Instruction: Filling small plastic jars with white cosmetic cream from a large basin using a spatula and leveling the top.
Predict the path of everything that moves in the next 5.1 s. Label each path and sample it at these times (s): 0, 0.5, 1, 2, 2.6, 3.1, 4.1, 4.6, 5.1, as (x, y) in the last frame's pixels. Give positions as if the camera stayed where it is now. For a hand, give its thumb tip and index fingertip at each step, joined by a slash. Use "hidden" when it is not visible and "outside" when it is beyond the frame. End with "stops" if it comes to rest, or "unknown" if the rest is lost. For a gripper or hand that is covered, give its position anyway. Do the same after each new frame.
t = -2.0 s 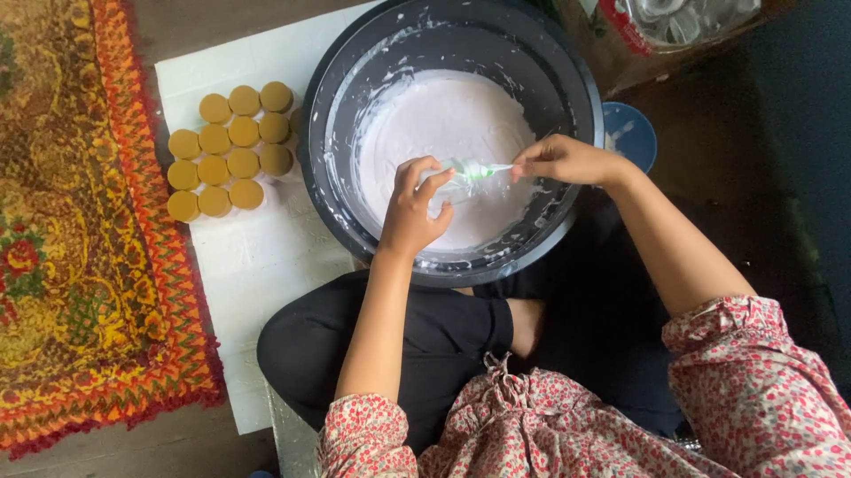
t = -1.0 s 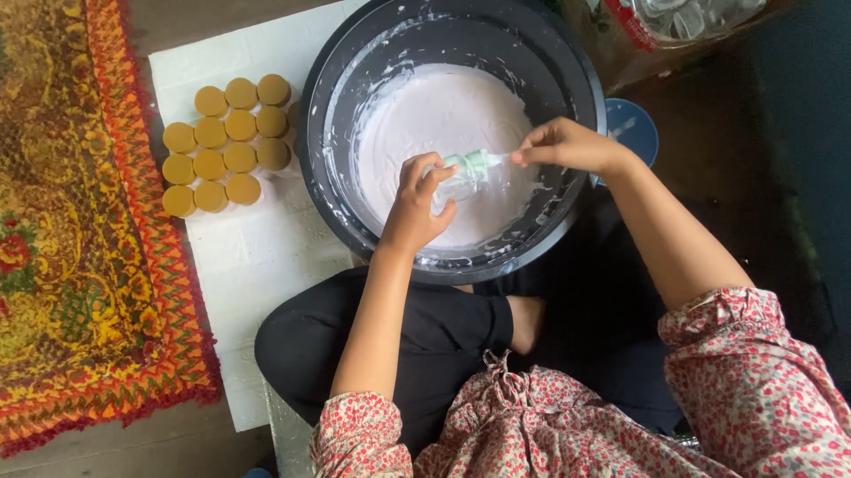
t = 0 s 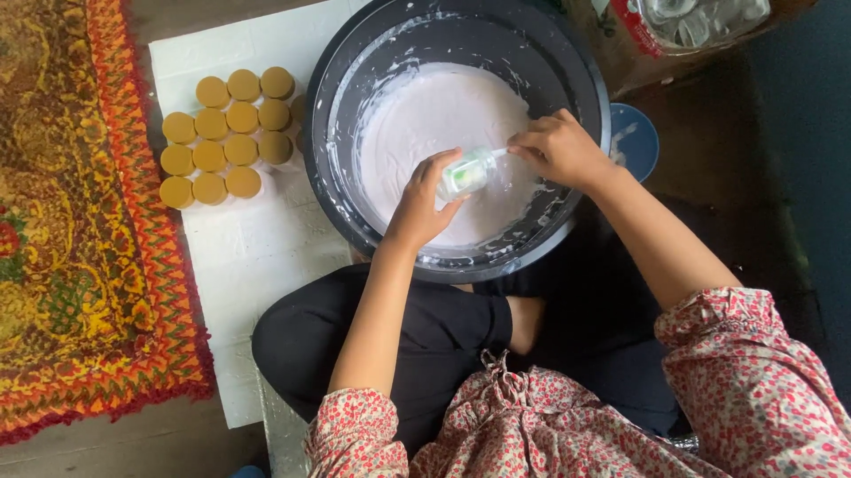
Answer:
small clear plastic jar: (467, 171) (466, 167) (456, 160) (447, 156) (444, 158) (444, 157) (468, 179) (475, 187) (473, 188)
green spatula with white handle: (497, 153) (499, 159) (504, 158) (536, 157) (566, 168) (573, 177) (519, 167) (495, 175) (494, 174)
left hand: (465, 197)/(461, 154) (462, 192)/(457, 150) (461, 187)/(446, 143) (457, 183)/(427, 143) (447, 183)/(430, 145) (459, 182)/(443, 153) (463, 206)/(451, 162) (465, 215)/(457, 174) (465, 215)/(458, 175)
right hand: (513, 149)/(515, 146) (519, 157)/(516, 160) (526, 154)/(528, 181) (573, 176)/(556, 155) (604, 194)/(596, 179) (609, 198)/(603, 192) (538, 165)/(541, 173) (518, 167)/(511, 180) (513, 175)/(509, 195)

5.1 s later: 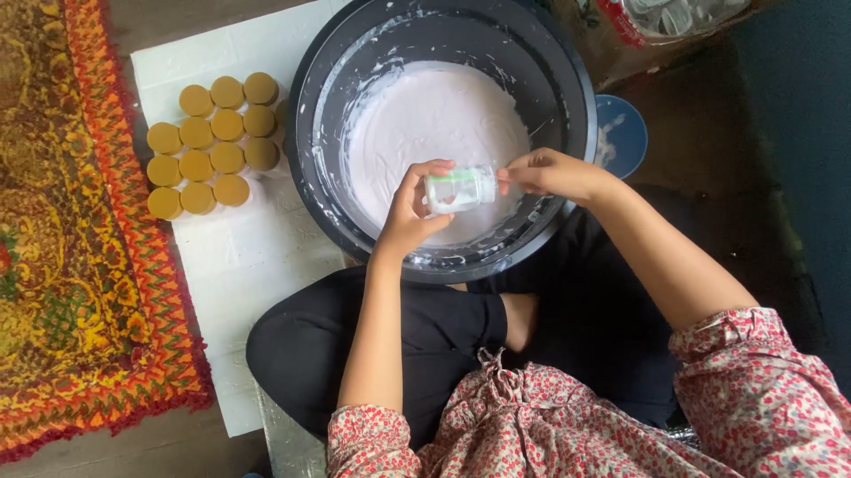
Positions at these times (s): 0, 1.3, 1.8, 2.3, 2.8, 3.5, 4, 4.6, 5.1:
green spatula with white handle: (481, 174) (475, 189) (475, 193) (478, 185) (476, 180) (472, 171) stops
left hand: (453, 216)/(445, 176) (447, 215)/(435, 175) (447, 216)/(435, 172) (452, 219)/(440, 172) (454, 213)/(435, 168) (450, 210)/(427, 162) (452, 216)/(433, 172) (438, 215)/(425, 176) (438, 215)/(424, 176)
right hand: (500, 174)/(497, 195) (501, 179)/(488, 192) (502, 182)/(489, 191) (508, 172)/(495, 185) (502, 175)/(504, 191) (499, 167)/(506, 169) (500, 175)/(510, 176) (501, 172)/(507, 200) (504, 158)/(509, 186)

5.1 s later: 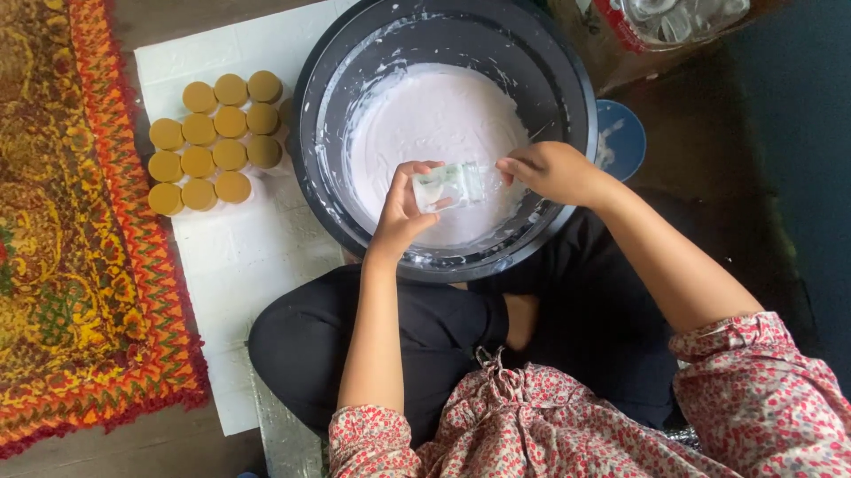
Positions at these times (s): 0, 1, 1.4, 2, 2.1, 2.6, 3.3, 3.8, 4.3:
right hand: (506, 157)/(511, 185) (510, 166)/(519, 195) (497, 164)/(503, 183) (502, 169)/(507, 196) (497, 173)/(504, 198) (510, 171)/(516, 202) (499, 181)/(513, 210) (510, 177)/(497, 168) (506, 178)/(498, 183)

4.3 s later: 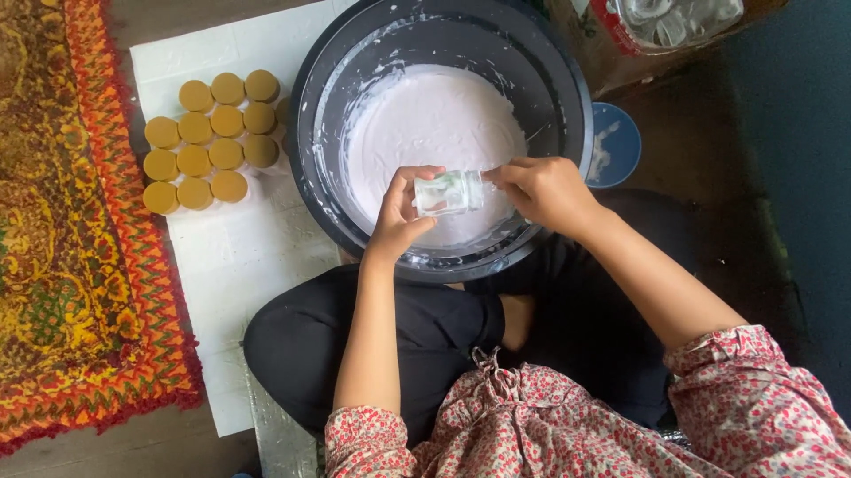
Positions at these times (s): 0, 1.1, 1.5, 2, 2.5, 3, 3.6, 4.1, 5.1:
green spatula with white handle: (475, 179) (478, 197) (479, 201) (477, 202) (475, 200) (475, 192) (474, 181) (477, 184) (476, 176)
right hand: (504, 178)/(496, 183) (495, 197)/(486, 204) (499, 197)/(490, 205) (497, 203)/(488, 207) (499, 196)/(490, 205) (498, 187)/(492, 200) (497, 176)/(494, 199) (498, 177)/(493, 199) (505, 180)/(499, 172)

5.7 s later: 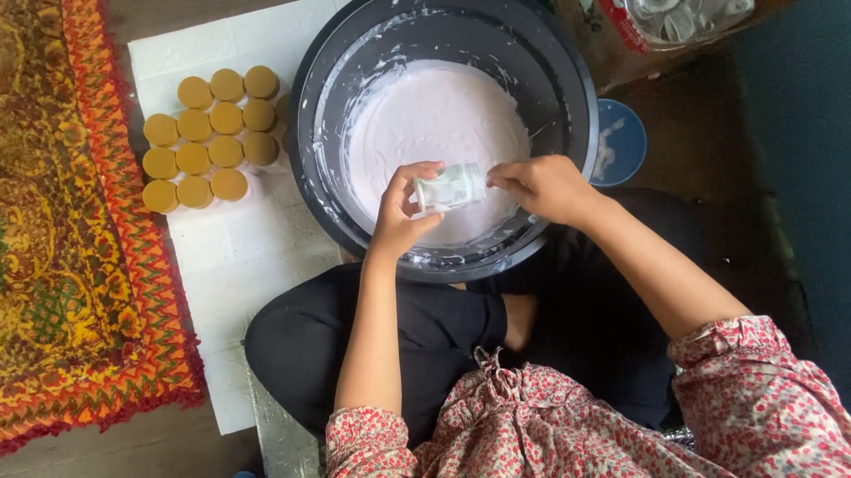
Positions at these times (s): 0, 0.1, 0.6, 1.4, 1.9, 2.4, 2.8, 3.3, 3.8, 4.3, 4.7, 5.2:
small clear plastic jar: (449, 187) (451, 190) (453, 190) (445, 186) (445, 185) (435, 177) (432, 174) (430, 174) (434, 170) (448, 180) stops
green spatula with white handle: (476, 178) (477, 182) (478, 186) (479, 175) (484, 187) (534, 162) (566, 173) (570, 164) (559, 162) (487, 168) (476, 174) (480, 180)
left hand: (444, 215)/(434, 179) (443, 216)/(436, 182) (442, 215)/(435, 184) (438, 212)/(425, 180) (437, 211)/(425, 181) (434, 204)/(417, 172) (434, 202)/(413, 169) (433, 202)/(411, 169) (438, 196)/(411, 157) (448, 210)/(427, 162) stops
right hand: (502, 181)/(496, 179) (499, 185)/(495, 185) (505, 183)/(497, 198) (491, 177)/(527, 192) (499, 181)/(521, 209) (554, 181)/(553, 191) (592, 200)/(592, 189) (601, 191)/(601, 189) (584, 187)/(586, 184) (530, 171)/(521, 173) (515, 175)/(503, 173) (513, 175)/(500, 175)

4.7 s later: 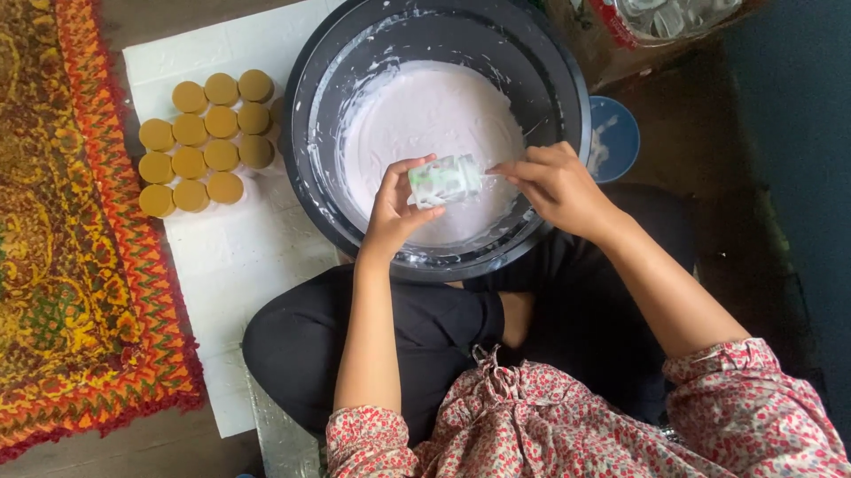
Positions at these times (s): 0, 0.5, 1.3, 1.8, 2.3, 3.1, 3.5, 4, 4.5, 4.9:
green spatula with white handle: (471, 174) (475, 179) (482, 172) (483, 174) (469, 174) (484, 179) (486, 188) (487, 170) (483, 190) (478, 193)
right hand: (510, 174)/(499, 172) (509, 174)/(495, 174) (514, 178)/(505, 173) (513, 182)/(508, 176) (507, 181)/(494, 174) (516, 182)/(502, 177) (519, 184)/(503, 185) (524, 175)/(507, 169) (519, 186)/(501, 186) (509, 195)/(495, 188)

